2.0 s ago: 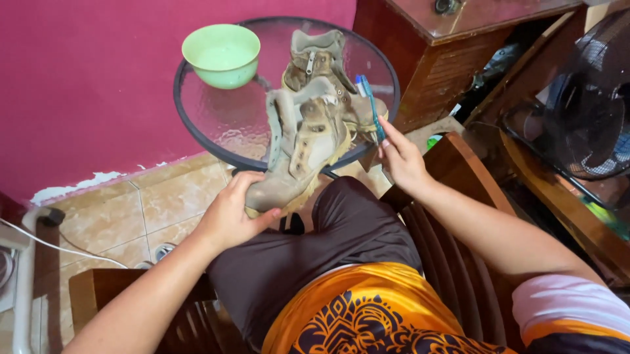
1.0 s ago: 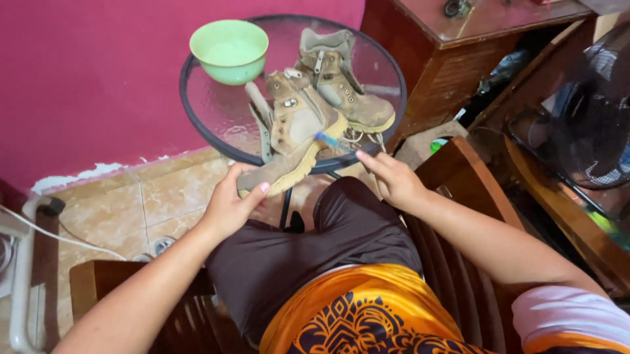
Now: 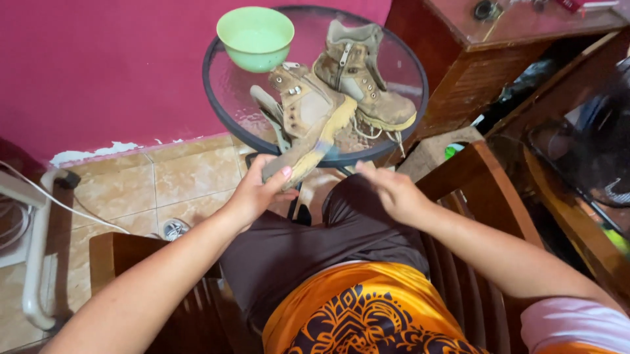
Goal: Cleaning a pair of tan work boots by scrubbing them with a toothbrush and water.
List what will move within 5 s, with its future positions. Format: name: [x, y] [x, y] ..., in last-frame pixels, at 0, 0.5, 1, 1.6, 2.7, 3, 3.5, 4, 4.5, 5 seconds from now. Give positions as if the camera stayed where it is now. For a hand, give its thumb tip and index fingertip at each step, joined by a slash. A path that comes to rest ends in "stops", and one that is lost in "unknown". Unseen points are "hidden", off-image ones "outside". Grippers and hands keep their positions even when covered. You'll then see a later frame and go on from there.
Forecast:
tan work boot: [307, 126] [298, 128] [302, 131] [298, 127] [310, 138] [311, 138] [308, 137] [305, 133] stops
blue toothbrush: [341, 158] [346, 156] [303, 189] [304, 170] [333, 154] [334, 154] [310, 171] [332, 156] [325, 166] [298, 193]
left hand: [289, 168]/[281, 159] [291, 170]/[278, 145] [262, 153]/[270, 146] [256, 155]/[272, 147] [267, 158]/[281, 151] [267, 159]/[280, 151] [263, 158]/[276, 150] [255, 155]/[268, 152] [251, 151]/[267, 150] [245, 149]/[260, 143]
right hand: [377, 182]/[356, 165] [372, 179]/[362, 153] [317, 211]/[309, 212] [321, 196]/[313, 190] [341, 186]/[327, 182] [341, 186]/[327, 183] [325, 197]/[317, 192] [339, 187]/[327, 185] [335, 195]/[324, 194] [318, 214]/[314, 206]

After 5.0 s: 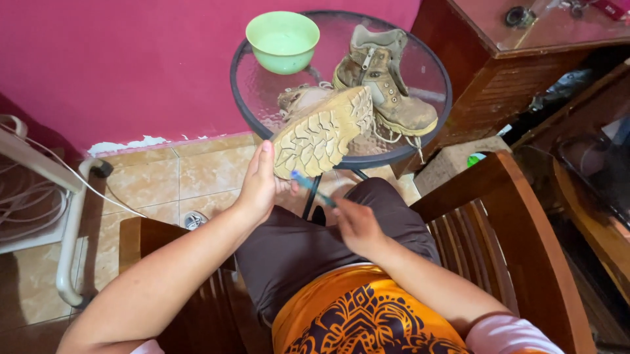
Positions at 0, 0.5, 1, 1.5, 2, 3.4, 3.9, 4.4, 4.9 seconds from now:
blue toothbrush: [314, 190] [340, 172] [319, 171] [340, 155] [317, 185] [347, 157] [343, 158] [380, 119] [324, 177]
left hand: [266, 143]/[281, 139] [264, 142]/[283, 145] [262, 142]/[281, 145] [273, 146]/[290, 150] [285, 152]/[297, 154] [280, 149]/[293, 152] stops
right hand: [333, 212]/[329, 204] [352, 197]/[347, 189] [340, 194]/[331, 192] [355, 182]/[345, 173] [339, 199]/[335, 202] [368, 173]/[364, 166] [363, 175]/[357, 172] [386, 150]/[373, 149] [347, 189]/[346, 186]

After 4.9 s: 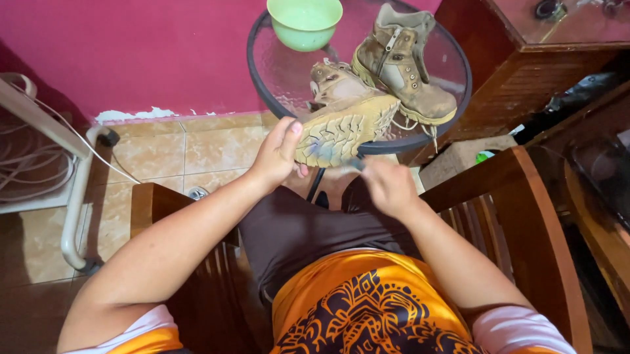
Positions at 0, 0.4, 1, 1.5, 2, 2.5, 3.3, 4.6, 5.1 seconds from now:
blue toothbrush: [337, 158] [380, 119] [359, 137] [334, 160] [375, 121] [377, 132] [373, 139] [374, 135] [360, 147]
left hand: [294, 125]/[307, 129] [293, 123]/[307, 129] [299, 127]/[310, 127] [299, 129]/[309, 127] [300, 129]/[310, 127] [306, 131]/[313, 126] [311, 135]/[311, 126] stops
right hand: [360, 172]/[358, 169] [388, 153]/[375, 150] [374, 159]/[364, 155] [358, 172]/[350, 164] [388, 152]/[377, 148] [378, 161]/[370, 163] [383, 164]/[369, 167] [378, 164]/[366, 168] [373, 169]/[362, 169]

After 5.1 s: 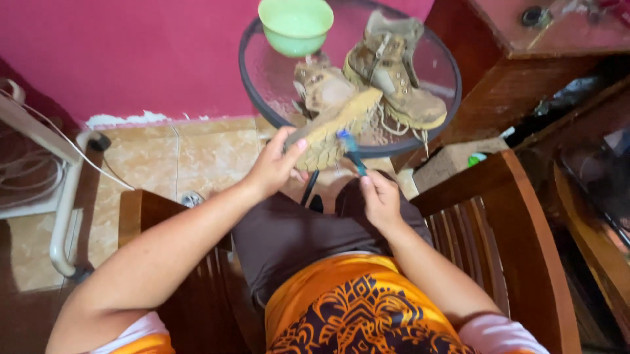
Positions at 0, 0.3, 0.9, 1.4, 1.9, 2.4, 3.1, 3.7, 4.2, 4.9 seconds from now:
blue toothbrush: [353, 153] [342, 157] [367, 132] [370, 127] [355, 128] [382, 109] [376, 117] [365, 131] [384, 124] [397, 104]
left hand: [304, 141]/[307, 134] [304, 141]/[307, 133] [307, 146]/[306, 135] [302, 145]/[305, 136] [303, 145]/[301, 132] [279, 128]/[280, 119] [275, 122]/[278, 108] [280, 123]/[282, 113] [267, 112]/[282, 117] [264, 108]/[282, 118]
right hand: [366, 175]/[355, 175] [358, 176]/[350, 173] [372, 161]/[361, 165] [380, 152]/[370, 145] [375, 154]/[367, 134] [392, 138]/[389, 115] [391, 147]/[384, 125] [377, 160]/[370, 138] [393, 155]/[392, 134] [404, 137]/[403, 113]

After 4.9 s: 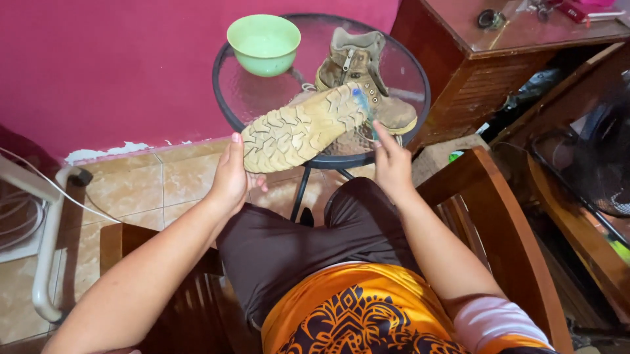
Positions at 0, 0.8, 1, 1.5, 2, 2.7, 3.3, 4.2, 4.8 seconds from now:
tan work boot: [303, 129] [303, 126] [302, 127] [305, 125] [309, 124] [315, 127] [321, 127] stops
blue toothbrush: [367, 113] [373, 106] [361, 123] [328, 149] [317, 163] [326, 174] [320, 180] [310, 185] [342, 160]
left hand: [237, 130]/[256, 138] [234, 134]/[255, 139] [232, 132]/[255, 139] [238, 134]/[258, 140] [248, 136]/[265, 140] [255, 141]/[270, 146] [267, 149]/[278, 148] [266, 151]/[278, 151] [271, 153]/[283, 153]
right hand: [378, 144]/[374, 121] [384, 139]/[380, 119] [376, 150]/[371, 132] [344, 174]/[336, 155] [336, 192]/[327, 175] [335, 200]/[326, 198] [331, 204]/[323, 202] [325, 207]/[319, 202] [346, 190]/[337, 189]

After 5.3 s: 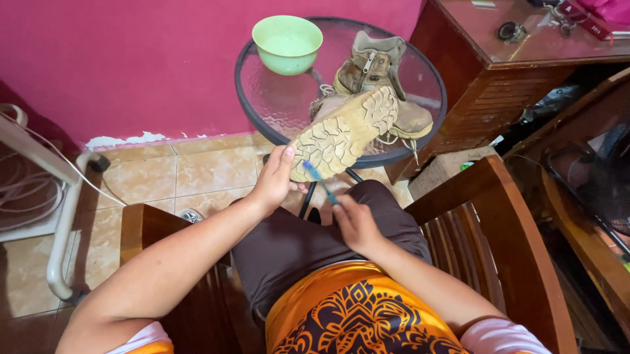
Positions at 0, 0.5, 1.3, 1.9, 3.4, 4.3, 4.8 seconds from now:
tan work boot: [341, 133] [340, 131] [341, 134] [340, 138] [334, 132] [327, 130] [326, 129]
blue toothbrush: [320, 183] [334, 174] [324, 181] [324, 162] [360, 145] [366, 138] [378, 139]
left hand: [289, 148]/[299, 150] [288, 147]/[298, 149] [289, 146]/[298, 147] [285, 144]/[291, 134] [274, 137]/[287, 128] [261, 132]/[277, 128] [261, 130]/[276, 129]
right hand: [336, 207]/[331, 207] [346, 200]/[338, 202] [345, 207]/[341, 201] [357, 175]/[351, 166] [377, 170]/[371, 163] [383, 163]/[375, 156] [388, 164]/[382, 154]

